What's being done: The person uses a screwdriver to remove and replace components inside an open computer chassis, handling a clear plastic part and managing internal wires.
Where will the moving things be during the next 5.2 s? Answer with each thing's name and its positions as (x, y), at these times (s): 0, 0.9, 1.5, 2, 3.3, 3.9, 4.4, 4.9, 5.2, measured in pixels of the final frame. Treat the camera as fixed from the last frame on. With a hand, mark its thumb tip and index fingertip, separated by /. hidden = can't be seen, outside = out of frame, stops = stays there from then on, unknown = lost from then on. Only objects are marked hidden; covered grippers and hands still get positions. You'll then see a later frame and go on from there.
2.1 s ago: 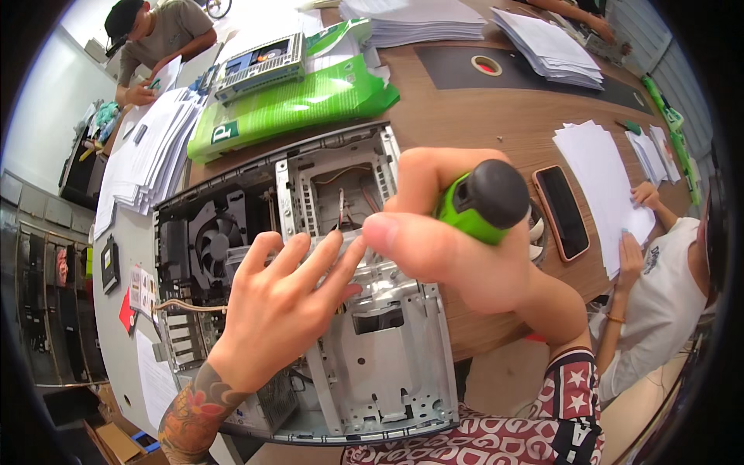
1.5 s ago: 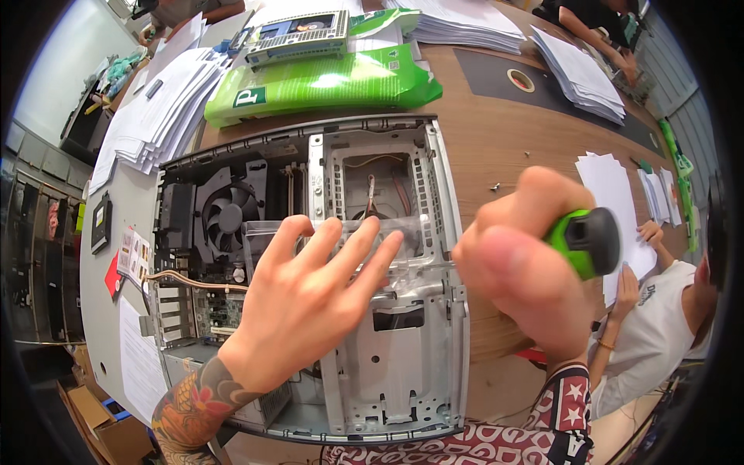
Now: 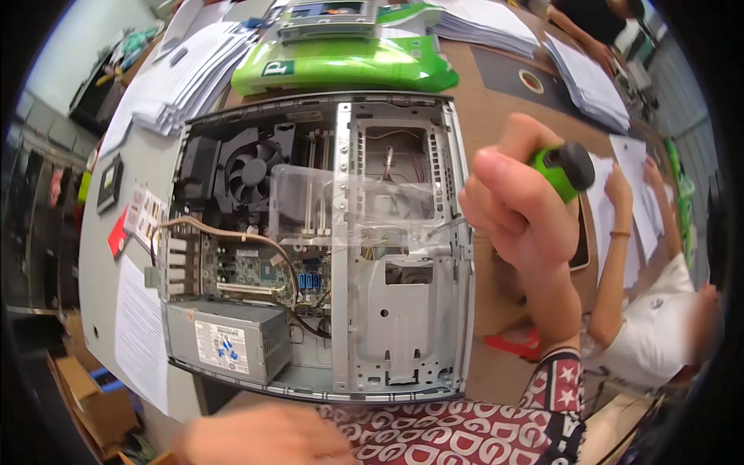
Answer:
green and black screwdriver: (551, 174) (541, 173) (540, 167) hidden (582, 165) (605, 192) (589, 196) (607, 174) (593, 173)
left hand: outside/(341, 457) (432, 440)/(439, 438) (427, 439)/(437, 435) (426, 434)/(440, 429) (323, 234)/(344, 192) (320, 240)/(340, 203) stops
right hand: (477, 156)/(508, 190) (467, 152)/(511, 189) (462, 150)/(507, 188) unknown

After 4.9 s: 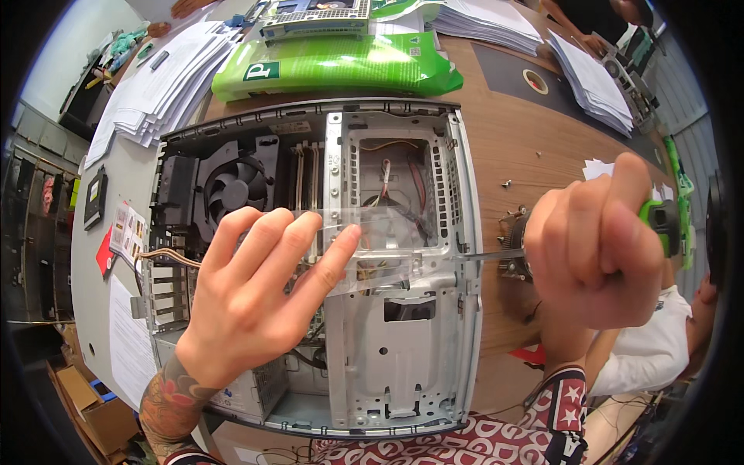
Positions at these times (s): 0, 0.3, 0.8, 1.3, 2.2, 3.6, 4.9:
green and black screwdriver: (651, 229) (637, 226) (603, 240) (580, 255) (589, 236) (687, 275) (609, 282)
right hand: (596, 200)/(603, 231) (580, 205)/(589, 229) (555, 228)/(577, 244) (504, 251)/(547, 273) (518, 230)/(557, 253) (627, 257)/(635, 270) (542, 289)/(568, 301)

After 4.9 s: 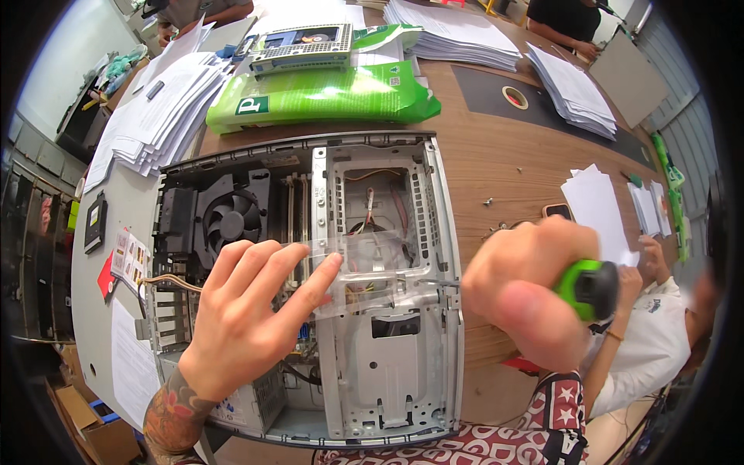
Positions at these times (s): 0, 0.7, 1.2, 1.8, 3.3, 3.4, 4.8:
green and black screwdriver: (575, 291) (563, 286) (602, 300) (608, 296) (565, 277) (576, 279) (573, 304)
clear plastic blister pack: (346, 277) (347, 278) (337, 284) (360, 283) (344, 279) stops
left hand: (317, 296)/(336, 259) (313, 299)/(334, 263) (294, 308)/(319, 267) (324, 304)/(345, 267) (306, 302)/(327, 267) (306, 302)/(327, 267) (298, 301)/(330, 262)
right hand: (508, 301)/(539, 309) (475, 298)/(526, 307) (520, 320)/(558, 314) (518, 301)/(549, 311) (488, 275)/(523, 286) (492, 276)/(529, 287) (479, 293)/(518, 304)

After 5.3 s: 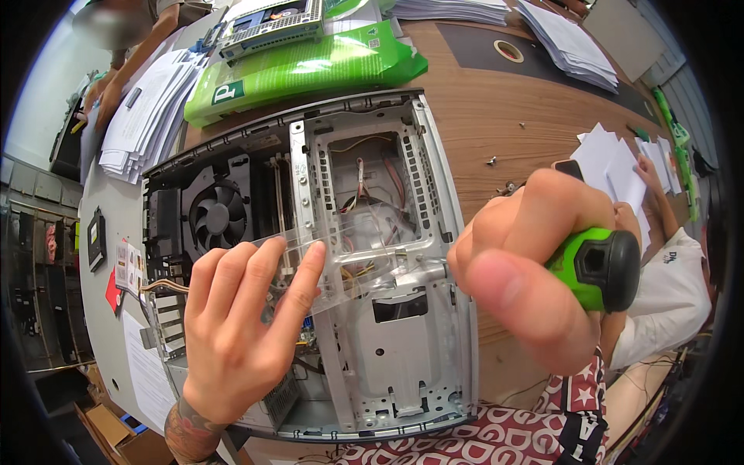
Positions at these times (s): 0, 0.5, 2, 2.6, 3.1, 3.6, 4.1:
green and black screwdriver: (578, 270) (588, 274) (636, 283) (638, 303) (607, 278) (607, 273) (590, 269)
right hand: (474, 264)/(520, 274) (539, 300)/(575, 301) (497, 275)/(558, 294) (518, 288)/(567, 303) (519, 270)/(550, 281) (537, 269)/(569, 279) (490, 256)/(546, 274)

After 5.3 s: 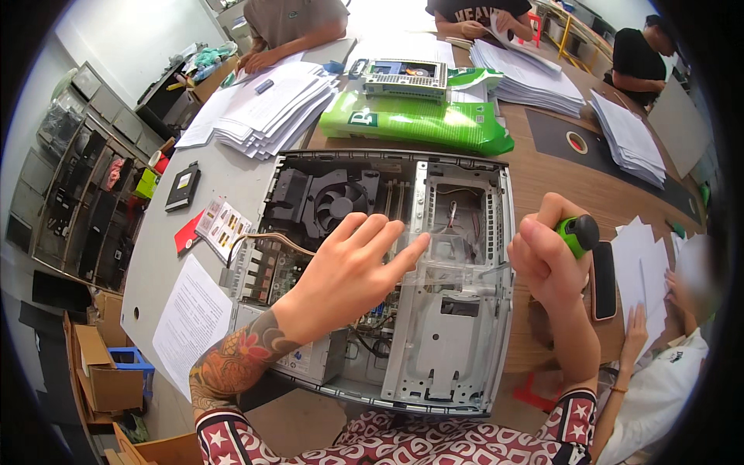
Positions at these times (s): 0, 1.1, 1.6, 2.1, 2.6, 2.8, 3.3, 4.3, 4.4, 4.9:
green and black screwdriver: (568, 237) (567, 271) (571, 266) (578, 252) (575, 258) (582, 251) (609, 255) (582, 257) (587, 263) (568, 271)
clear plastic blister pack: (421, 258) (422, 263) (425, 257) (426, 260) (423, 260) (430, 260) (435, 262) stops
left hand: (399, 267)/(423, 238) (401, 275)/(426, 243) (406, 273)/(426, 240) (406, 276)/(426, 243) (405, 275)/(424, 242) (404, 274)/(426, 244) (410, 277)/(435, 248) (406, 277)/(436, 250) (402, 277)/(431, 252) (406, 275)/(432, 244)
right hand: (527, 224)/(543, 249) (524, 262)/(548, 279) (524, 258)/(547, 275) (536, 239)/(557, 259) (532, 243)/(553, 263) (539, 233)/(558, 258) (563, 240)/(584, 263) (535, 245)/(558, 260) (530, 247)/(554, 262) (510, 274)/(543, 286)

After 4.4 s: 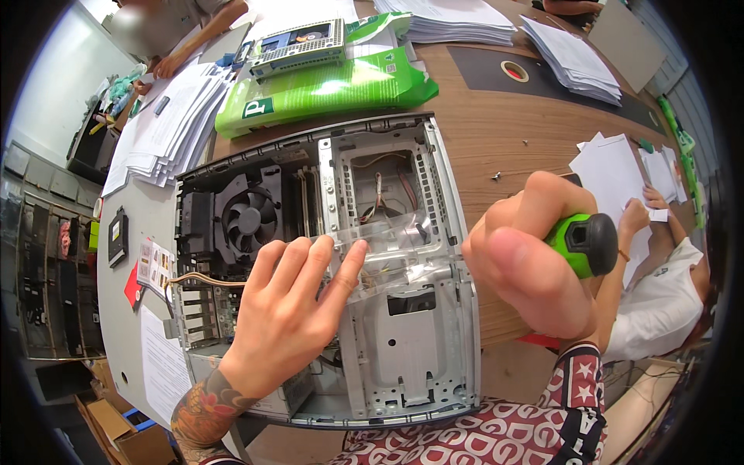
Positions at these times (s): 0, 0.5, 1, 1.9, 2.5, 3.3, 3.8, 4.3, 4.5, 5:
green and black screwdriver: (570, 244) (542, 259) (639, 231) (668, 258) (579, 238) (558, 235) (544, 221) (571, 192) (571, 198) (579, 240)
clear plastic blister pack: (372, 260) (369, 258) (343, 215) (354, 233) (355, 252) (355, 250) (356, 250) (358, 253) stops
left hand: (335, 283)/(358, 248) (338, 280)/(355, 240) (314, 257)/(318, 217) (324, 263)/(329, 217) (325, 275)/(340, 232) unknown
right hand: (478, 235)/(519, 248) (456, 279)/(508, 284) (584, 225)/(595, 230) (639, 257)/(626, 272) (505, 248)/(543, 260) (481, 244)/(512, 248) (455, 288)/(506, 261) (537, 154)/(555, 193) (539, 171)/(558, 201) (551, 202)/(563, 229)

